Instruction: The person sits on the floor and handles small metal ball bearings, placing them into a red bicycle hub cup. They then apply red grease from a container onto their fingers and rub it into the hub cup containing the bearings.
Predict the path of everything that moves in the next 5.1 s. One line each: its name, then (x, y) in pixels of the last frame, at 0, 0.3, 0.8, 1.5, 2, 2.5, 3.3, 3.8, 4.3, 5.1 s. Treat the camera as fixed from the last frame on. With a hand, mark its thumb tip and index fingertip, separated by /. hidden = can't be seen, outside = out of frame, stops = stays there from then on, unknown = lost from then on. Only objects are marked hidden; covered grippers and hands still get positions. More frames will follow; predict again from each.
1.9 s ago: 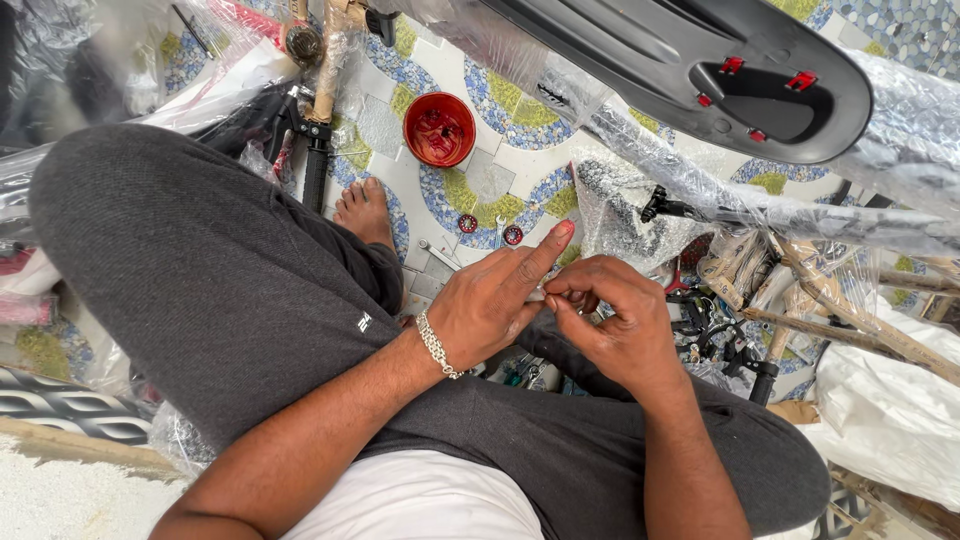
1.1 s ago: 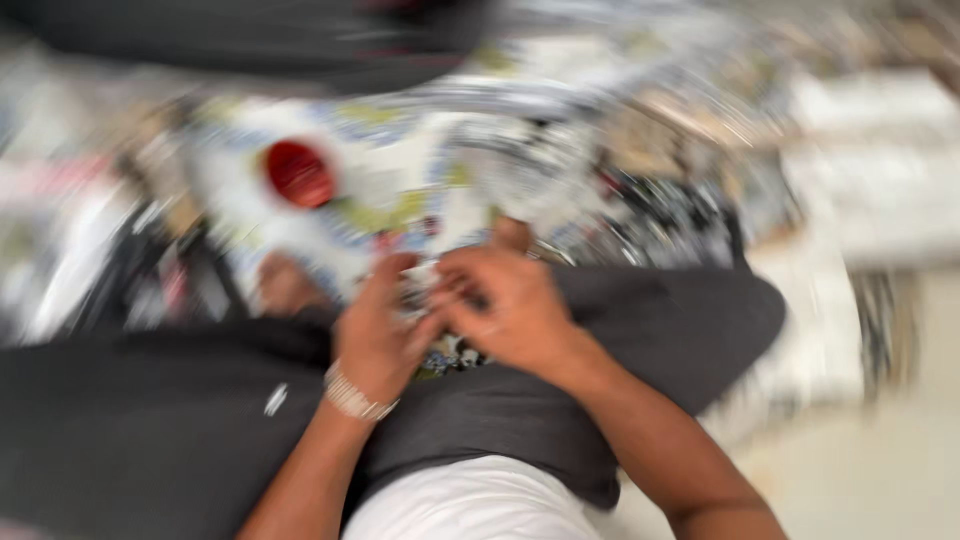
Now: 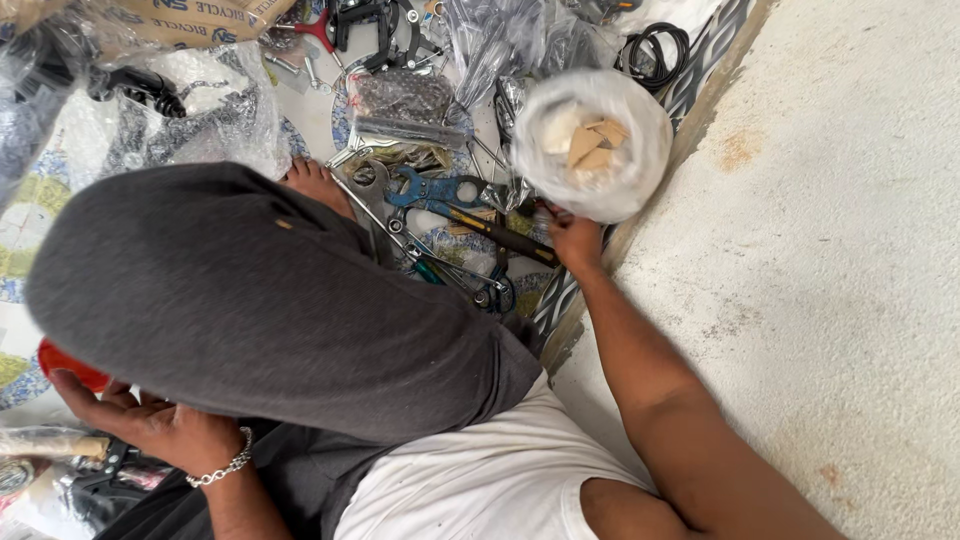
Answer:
red grease container: (67, 368) (67, 368) (67, 368) (67, 368) (67, 368) (67, 368) (67, 368) (128, 357) outside outside
left hand: (178, 353)/(63, 379) (177, 350)/(97, 359) (197, 346)/(177, 337) (236, 327)/(195, 292) (302, 301)/(315, 268) (259, 309)/(194, 269) (153, 377)/(103, 362) outside outside (176, 518)/outside
right hand: (549, 225)/(555, 210) (554, 226)/(557, 209) (533, 218)/(539, 200) (502, 196)/(504, 177) (499, 156)/(505, 128) (151, 203)/(118, 133) (156, 309)/(172, 277) (144, 329)/(127, 304) (23, 427)/outside (44, 357)/outside

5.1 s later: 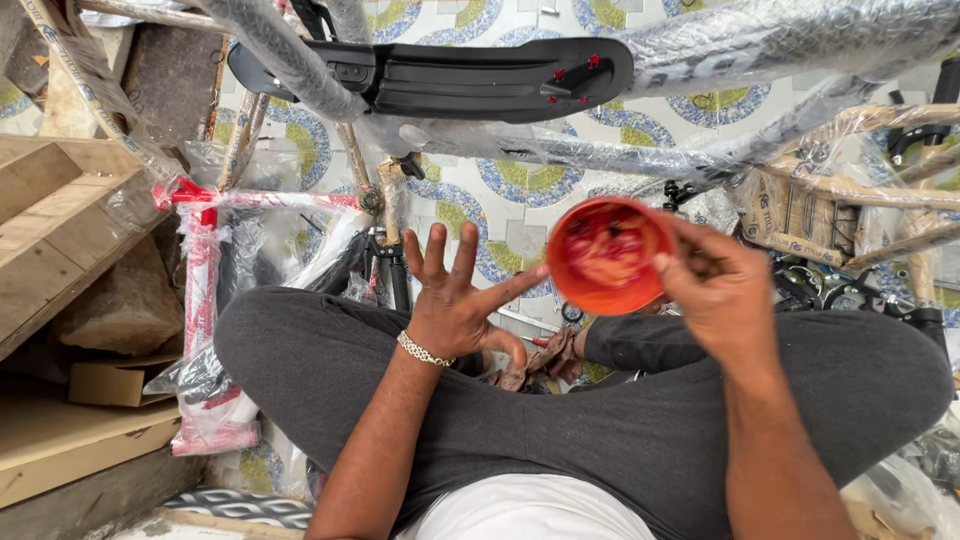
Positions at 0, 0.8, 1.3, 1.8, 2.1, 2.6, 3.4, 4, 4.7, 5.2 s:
red grease container: (610, 256) (578, 249) (578, 249) (599, 265) (550, 278) (580, 275) (589, 277) (591, 279) (602, 271) (578, 274)
left hand: (534, 363)/(540, 264) (423, 276)/(516, 283) (441, 247)/(520, 286) (427, 238)/(509, 281) (427, 232)/(500, 268) (463, 351)/(538, 282) (464, 387)/(530, 311) (425, 351)/(524, 319) (373, 294)/(472, 316) (380, 308)/(486, 306)
right hand: (661, 255)/(664, 217) (598, 270)/(613, 226) (587, 291)/(597, 251) (604, 313)/(619, 278) (563, 328)/(557, 301) (621, 268)/(615, 247) (633, 283)/(640, 246) (626, 295)/(639, 261) (639, 290)/(659, 255) (609, 298)/(630, 258)

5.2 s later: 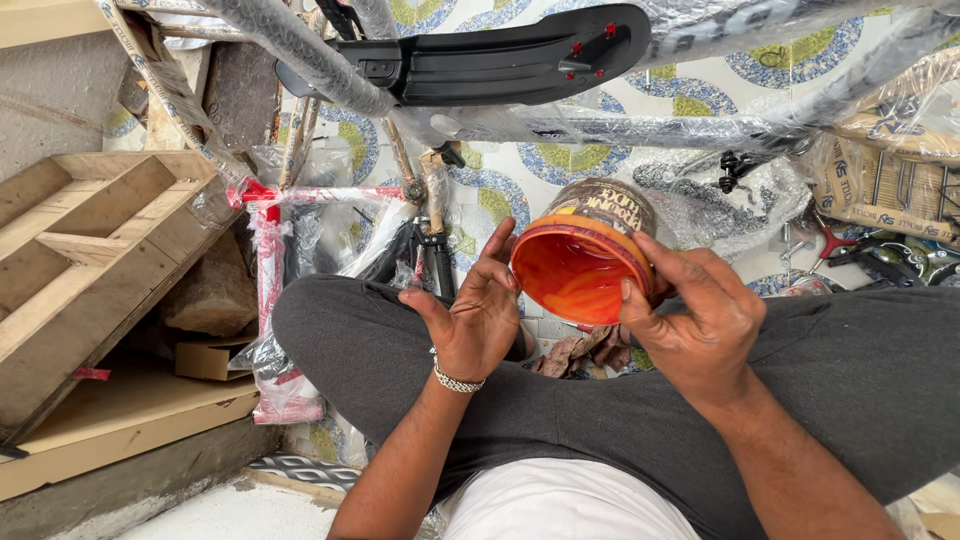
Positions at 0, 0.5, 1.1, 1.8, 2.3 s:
red grease container: (585, 253) (602, 241) (613, 242) (591, 275) (638, 226)
left hand: (398, 297)/(501, 292) (456, 339)/(524, 262) (530, 388)/(512, 337) (530, 329)/(508, 264) (480, 298)/(500, 327)
right hand: (622, 278)/(642, 235) (628, 270)/(653, 230) (655, 236)/(657, 211) (630, 246)/(623, 243) (690, 222)/(694, 196)

